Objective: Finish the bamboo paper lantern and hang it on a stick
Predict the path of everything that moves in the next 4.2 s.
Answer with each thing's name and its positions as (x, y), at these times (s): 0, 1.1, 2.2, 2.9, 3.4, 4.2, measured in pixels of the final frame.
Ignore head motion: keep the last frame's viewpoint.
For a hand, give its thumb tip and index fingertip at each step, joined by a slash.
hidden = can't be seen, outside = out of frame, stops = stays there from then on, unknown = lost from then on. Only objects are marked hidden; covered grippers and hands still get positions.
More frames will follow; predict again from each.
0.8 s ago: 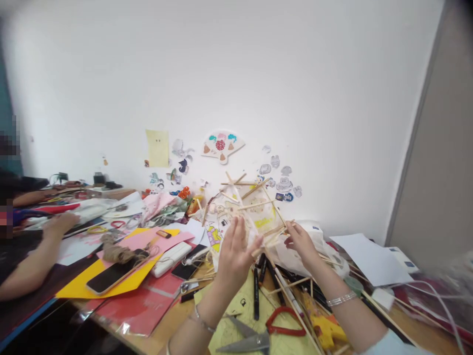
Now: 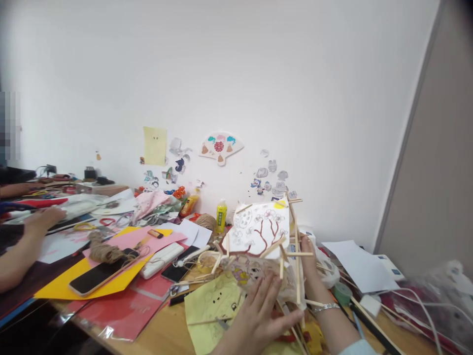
bamboo paper lantern: (262, 247) (258, 259) (232, 254) stops
left hand: (277, 310)/(304, 307) (217, 276)/(223, 277) (235, 294)/(227, 296) (248, 294)/(239, 297) (241, 295)/(234, 291) (238, 288)/(229, 284)
right hand: (303, 233)/(294, 235) (285, 216)/(283, 222) (265, 222)/(265, 223) outside/(274, 335) outside outside/(266, 339)

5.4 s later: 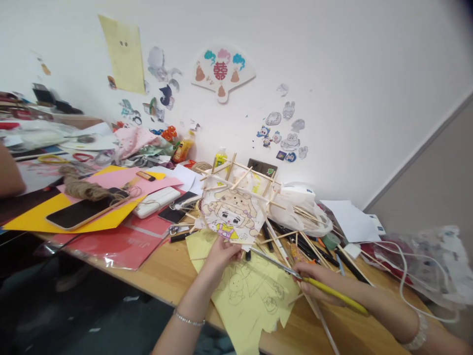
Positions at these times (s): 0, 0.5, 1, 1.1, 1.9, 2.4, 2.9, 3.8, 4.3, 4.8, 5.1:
bamboo paper lantern: (235, 205) (237, 206) (237, 204) (238, 205) (236, 205) (238, 204) (238, 205) (239, 205) (239, 204) (244, 207) (244, 207)
scissors with red and yellow handles: (297, 275) (295, 270) (294, 266) (294, 266) (290, 259) (290, 259) (289, 261) (288, 261) (285, 260) (282, 260) (282, 264)
left hand: (246, 244)/(237, 235) (244, 246)/(237, 234) (242, 248)/(237, 234) (243, 247)/(238, 234) (242, 248)/(237, 234) (232, 238)/(228, 239) (236, 236)/(230, 240) (235, 237)/(231, 239) (238, 239)/(232, 238) (240, 240)/(235, 241) (240, 241)/(236, 242)
right hand: (298, 286)/(295, 286) (294, 279)/(294, 282) (292, 278)/(291, 278) (292, 279)/(292, 277) (290, 273)/(290, 269) (291, 276)/(292, 272) (288, 276)/(289, 271) (287, 278)/(288, 269) (283, 278)/(284, 267) (281, 280)/(280, 267) (279, 284)/(284, 274)

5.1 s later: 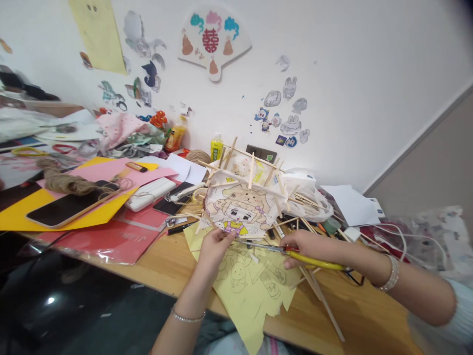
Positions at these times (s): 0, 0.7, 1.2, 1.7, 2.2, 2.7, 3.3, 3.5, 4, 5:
bamboo paper lantern: (243, 196) (240, 194) (242, 189) (244, 189) (245, 188) (243, 190) (244, 186) (245, 184) (244, 185) (239, 187)
scissors with red and yellow handles: (285, 251) (312, 282) (296, 265) (292, 249) (295, 241) (292, 239) (293, 237) (294, 236) (291, 236) (286, 235)
left hand: (241, 231)/(236, 232) (242, 226)/(236, 225) (238, 220)/(236, 225) (236, 218)/(234, 233) (238, 219)/(236, 231) (237, 220)/(234, 234) (239, 214)/(239, 219) (239, 213)/(240, 219) (234, 216)/(233, 227) (231, 217)/(231, 229)
right hand: (282, 272)/(287, 260) (311, 309)/(302, 285) (294, 279)/(288, 272) (291, 258)/(292, 263) (294, 241)/(298, 261) (286, 254)/(292, 249) (288, 243)/(289, 249) (291, 238)/(291, 252) (284, 244)/(292, 251) unknown

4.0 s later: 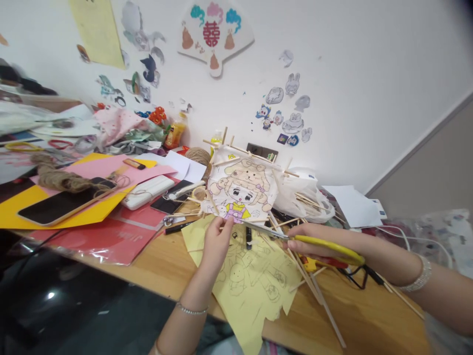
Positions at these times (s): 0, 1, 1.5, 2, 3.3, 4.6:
scissors with red and yellow handles: (291, 238) (287, 237) (284, 237) (281, 235) (281, 228) (282, 230)
left hand: (233, 216)/(231, 228) (229, 217)/(229, 230) (211, 213)/(212, 220) (209, 212)/(213, 217) (211, 214)/(217, 219) (218, 217)/(216, 219)

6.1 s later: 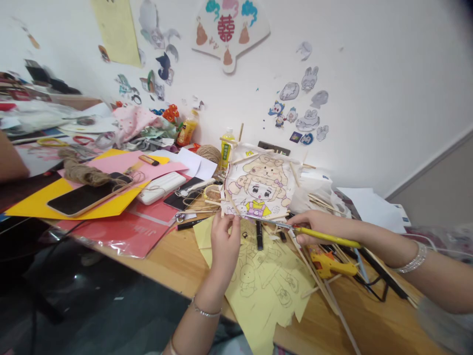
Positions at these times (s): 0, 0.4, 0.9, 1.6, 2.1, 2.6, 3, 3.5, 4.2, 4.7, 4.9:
scissors with red and yellow handles: (293, 229) (291, 228) (290, 228) (287, 228) (291, 230) (293, 230) (291, 229) (291, 229) (289, 228) (284, 226) (284, 226)
left hand: (237, 216)/(241, 221) (236, 215)/(240, 221) (234, 214)/(240, 222) (226, 213)/(233, 221) stops
right hand: (293, 246)/(286, 236) (290, 244)/(283, 236) (287, 243)/(280, 237) (288, 243)/(277, 238) (290, 242)/(280, 238) (294, 244)/(285, 237) (289, 244)/(283, 236) (288, 244)/(287, 236) (287, 242)/(283, 231) (278, 243)/(280, 229) (280, 244)/(281, 228)

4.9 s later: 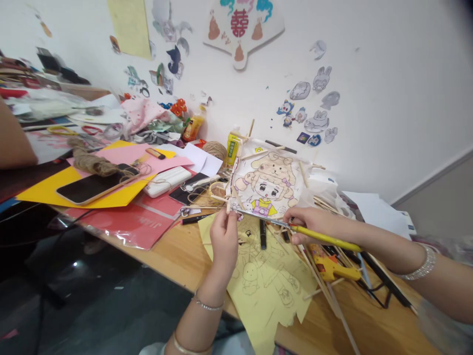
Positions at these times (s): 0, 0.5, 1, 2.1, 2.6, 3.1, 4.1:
bamboo paper lantern: (266, 181) (266, 182) (266, 181) (265, 188) (267, 174) (265, 179) (256, 205)
scissors with red and yellow handles: (290, 226) (290, 225) (290, 225) (303, 234) (371, 233) (310, 214) (309, 228)
left hand: (233, 210)/(238, 217) (233, 211)/(239, 216) (233, 211)/(238, 215) (236, 218)/(238, 221) (248, 200)/(231, 209) (252, 203)/(232, 215) (227, 221)/(221, 217)
right hand: (286, 243)/(287, 228) (286, 242)/(283, 225) (289, 243)/(284, 224) (307, 264)/(298, 239) (379, 248)/(351, 228) (301, 210)/(299, 205) (300, 224)/(301, 217)

